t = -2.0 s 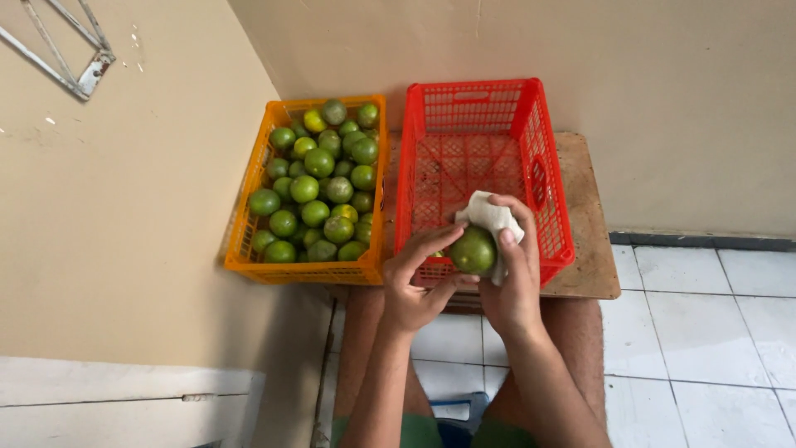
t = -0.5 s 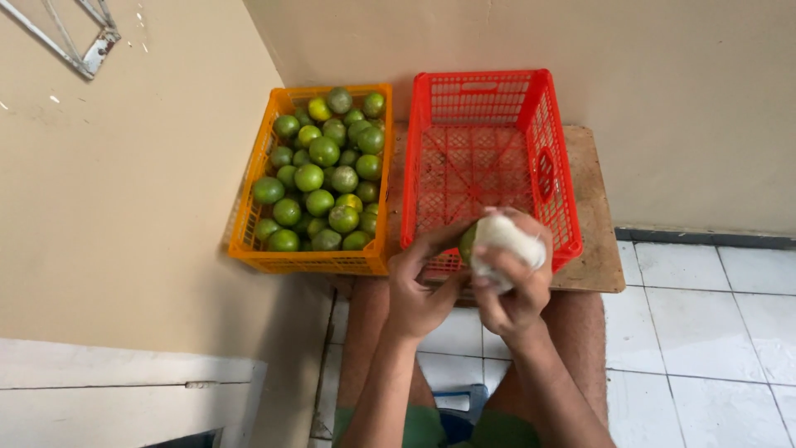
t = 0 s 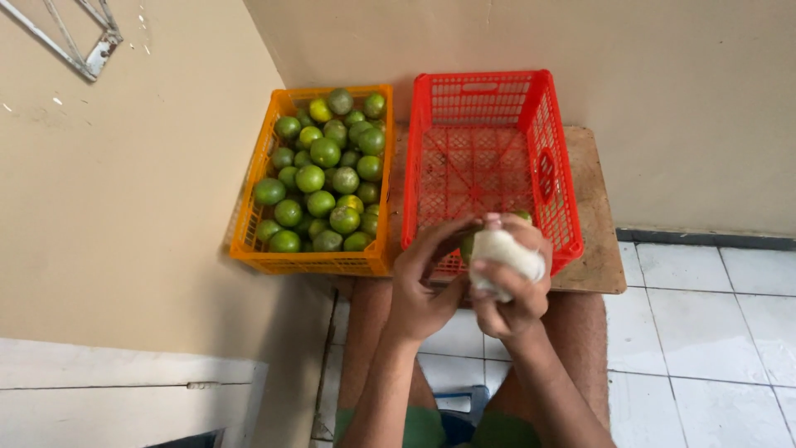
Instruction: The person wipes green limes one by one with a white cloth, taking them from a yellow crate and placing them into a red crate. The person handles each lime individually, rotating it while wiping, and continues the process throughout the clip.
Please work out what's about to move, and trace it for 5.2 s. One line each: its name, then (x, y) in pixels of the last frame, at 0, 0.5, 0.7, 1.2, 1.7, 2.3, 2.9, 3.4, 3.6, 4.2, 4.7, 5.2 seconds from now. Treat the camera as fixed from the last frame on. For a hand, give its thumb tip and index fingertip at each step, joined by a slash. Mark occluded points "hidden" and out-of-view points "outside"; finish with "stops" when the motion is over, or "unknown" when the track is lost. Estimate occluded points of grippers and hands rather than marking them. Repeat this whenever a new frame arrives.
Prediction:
green lime: (471, 250) (468, 261) (467, 254) (473, 251) (473, 258) (485, 258) (476, 248) (478, 237) (486, 242) (494, 241) (486, 241) (475, 229)
white cloth: (506, 259) (503, 266) (500, 268) (519, 260) (505, 280) (523, 230) (510, 240) (508, 261) (509, 223) (504, 209) (501, 209) (496, 204)
left hand: (477, 266)/(470, 220) (484, 287)/(472, 237) (478, 274)/(469, 236) (490, 275)/(474, 224) (476, 276)/(478, 233) (485, 280)/(482, 236) (482, 261)/(479, 224) (481, 260)/(459, 202) (488, 261)/(474, 212) (491, 260)/(485, 220) (485, 256)/(472, 219) (482, 249)/(457, 215)
right hand: (478, 293)/(478, 264) (481, 307)/(473, 272) (486, 323)/(466, 279) (500, 301)/(497, 257) (466, 310)/(471, 291) (512, 265)/(510, 220) (489, 288)/(485, 237) (477, 292)/(484, 261) (525, 224)/(516, 195) (522, 216)/(514, 185) (514, 221)/(503, 190) (493, 230)/(502, 186)

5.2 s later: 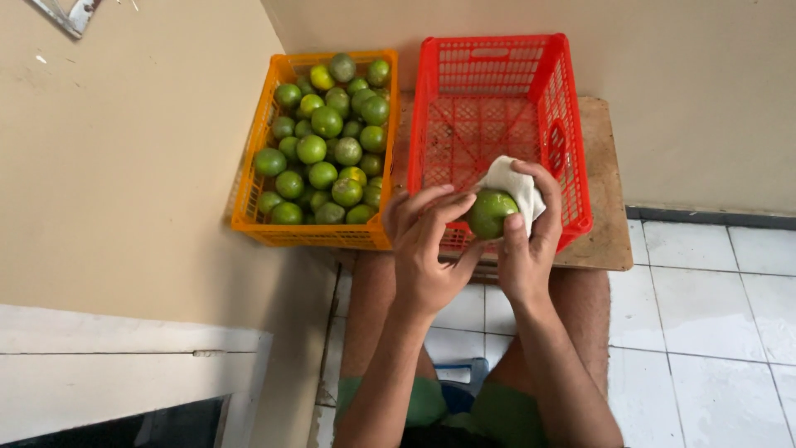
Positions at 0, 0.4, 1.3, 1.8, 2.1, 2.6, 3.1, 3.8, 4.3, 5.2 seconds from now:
green lime: (491, 214) (476, 208) (482, 221) (490, 231) (489, 233) (492, 241) (495, 248) (502, 241) (515, 247) (540, 257)
white cloth: (515, 188) (494, 184) (508, 194) (531, 213) (512, 206) (510, 252) (515, 209) (532, 211) (523, 231) (551, 216)
left hand: (497, 235)/(473, 199) (489, 228)/(464, 185) (490, 245)/(470, 197) (500, 253)/(485, 211) (491, 251)/(475, 214) (489, 256)/(488, 227) (488, 258)/(498, 230) (516, 266)/(497, 217) (504, 256)/(496, 231) (534, 267)/(550, 245)
right hand: (511, 215)/(521, 168) (515, 193)/(496, 163) (524, 207)/(511, 173) (505, 245)/(523, 193) (537, 212)/(521, 174) (482, 298)/(468, 266) (512, 233)/(498, 197) (539, 247)/(527, 206) (523, 280)/(488, 247) (574, 251)/(565, 207)

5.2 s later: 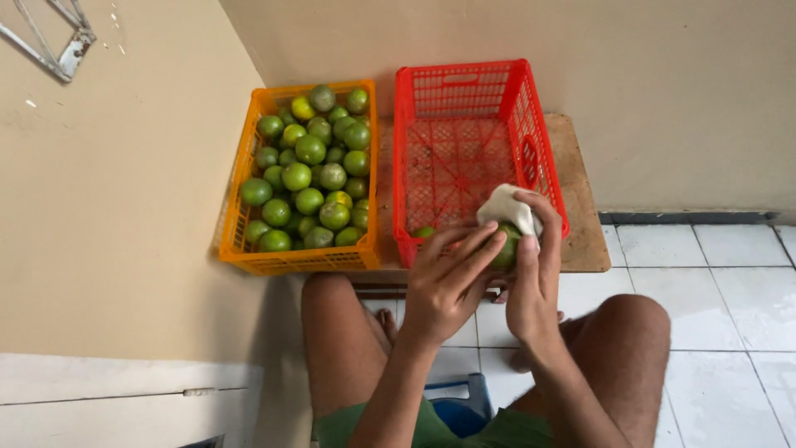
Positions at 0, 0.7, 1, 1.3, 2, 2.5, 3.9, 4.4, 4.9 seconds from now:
green lime: (502, 246) (477, 239) (475, 235) (473, 232) (475, 234) (477, 228) (468, 236) (483, 241) (478, 234)
white cloth: (509, 209) (510, 226) (490, 236) (555, 195) (505, 216) (490, 209) (516, 241) (508, 216) (482, 220)
left hand: (499, 257)/(509, 234) (481, 258)/(470, 205) (473, 261)/(458, 196) (486, 257)/(467, 210) (486, 249)/(478, 211) (487, 251)/(465, 217) (471, 255)/(452, 211) (478, 261)/(477, 222) (491, 258)/(466, 214)
right hand: (532, 238)/(521, 200) (492, 262)/(480, 234) (476, 266)/(464, 251) (552, 208)/(541, 196) (488, 252)/(508, 209) (519, 221)/(498, 188) (491, 273)/(494, 245) (504, 255)/(505, 224) (508, 229)/(489, 202)

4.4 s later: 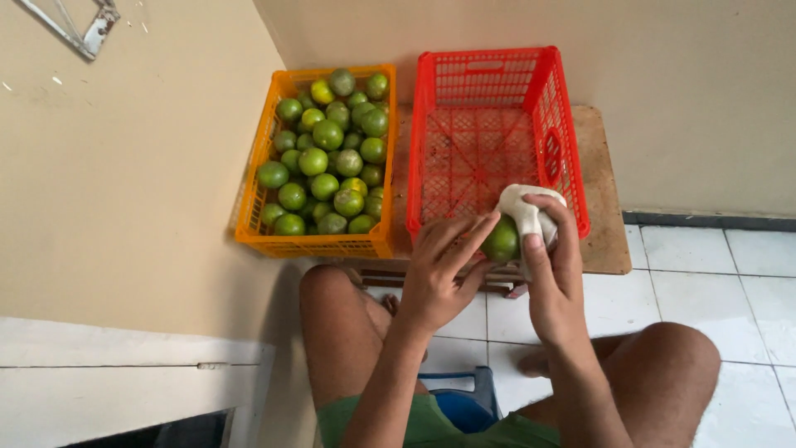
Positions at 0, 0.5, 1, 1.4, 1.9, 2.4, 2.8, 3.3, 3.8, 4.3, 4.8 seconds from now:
green lime: (500, 238) (496, 231) (504, 254) (490, 237) (433, 217) (480, 237) (485, 259) (466, 274) (452, 258) (451, 258) (442, 257)
white cloth: (529, 213) (500, 215) (537, 228) (488, 198) (506, 207) (516, 238) (528, 238) (489, 247) (479, 211) (496, 218) (504, 212)
left hand: (494, 258)/(496, 218) (508, 255)/(485, 209) (523, 275)/(501, 233) (499, 260)/(479, 220) (443, 234)/(430, 205) (492, 260)/(487, 216) (486, 276)/(489, 230) (476, 292)/(466, 249) (457, 279)/(447, 233) (452, 281)/(444, 238) (446, 280)/(435, 240)
right hand: (522, 253)/(525, 221) (528, 226)/(509, 197) (546, 282)/(505, 246) (519, 221)/(507, 182) (527, 217)/(526, 198) (489, 265)/(487, 251) (508, 285)/(505, 260) (486, 284)/(503, 224) (495, 251)/(487, 222) (488, 246)/(501, 208) (496, 228)/(512, 225)

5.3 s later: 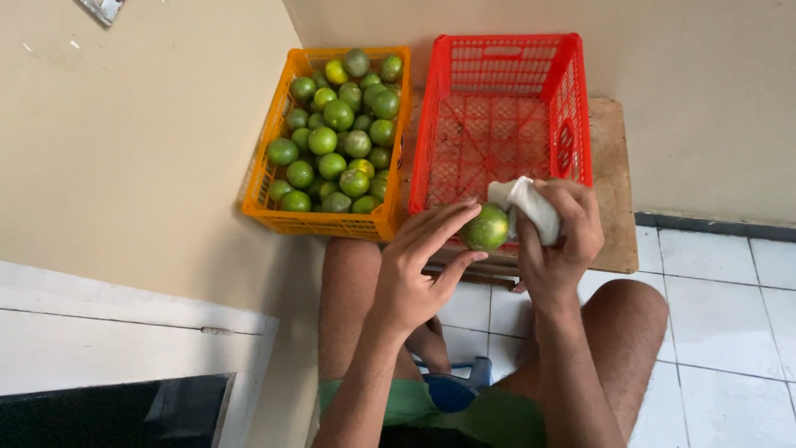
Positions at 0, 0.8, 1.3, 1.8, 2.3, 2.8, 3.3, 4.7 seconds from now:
green lime: (484, 228) (489, 233) (497, 244) (505, 230) (480, 222) (468, 214) hidden (487, 244)
white cloth: (527, 205) (529, 219) (530, 231) (529, 217) (524, 228) (511, 214) (511, 243) (530, 240)
left hand: (484, 250)/(479, 208) (484, 248)/(493, 214) (489, 258)/(497, 221) (506, 254)/(499, 218) (490, 252)/(466, 202) (474, 232)/(458, 197) (478, 256)/(489, 231) (493, 259)/(477, 217)
right hand: (518, 201)/(540, 188) (508, 241)/(508, 207) (531, 258)/(521, 219) (553, 212)/(539, 188) (498, 258)/(525, 219) (506, 218)/(513, 186) (477, 255)/(489, 236) (506, 270)/(519, 228)

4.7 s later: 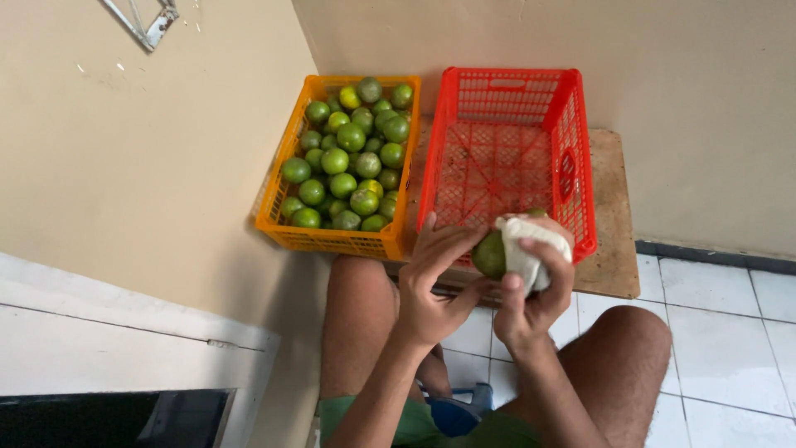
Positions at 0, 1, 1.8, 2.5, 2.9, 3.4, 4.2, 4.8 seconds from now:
green lime: (491, 254) (475, 260) (507, 257) (529, 258) (500, 236) (487, 229) (486, 266) (496, 271)
white cloth: (531, 251) (512, 254) (515, 233) (568, 275) (538, 243) (520, 231) (528, 268) (552, 283)
left hand: (496, 269)/(483, 228) (479, 268)/(476, 235) (516, 282)/(495, 237) (516, 274)/(521, 230) (508, 259)/(494, 207) (495, 248)/(479, 195) (506, 296)/(486, 237) (510, 310)/(490, 234)
right hand: (508, 278)/(521, 240) (488, 274)/(488, 255) (540, 242)/(507, 213) (517, 291)/(560, 275) (566, 267)/(567, 229) (514, 247)/(547, 216) (485, 291)/(513, 275) (525, 305)/(538, 274)

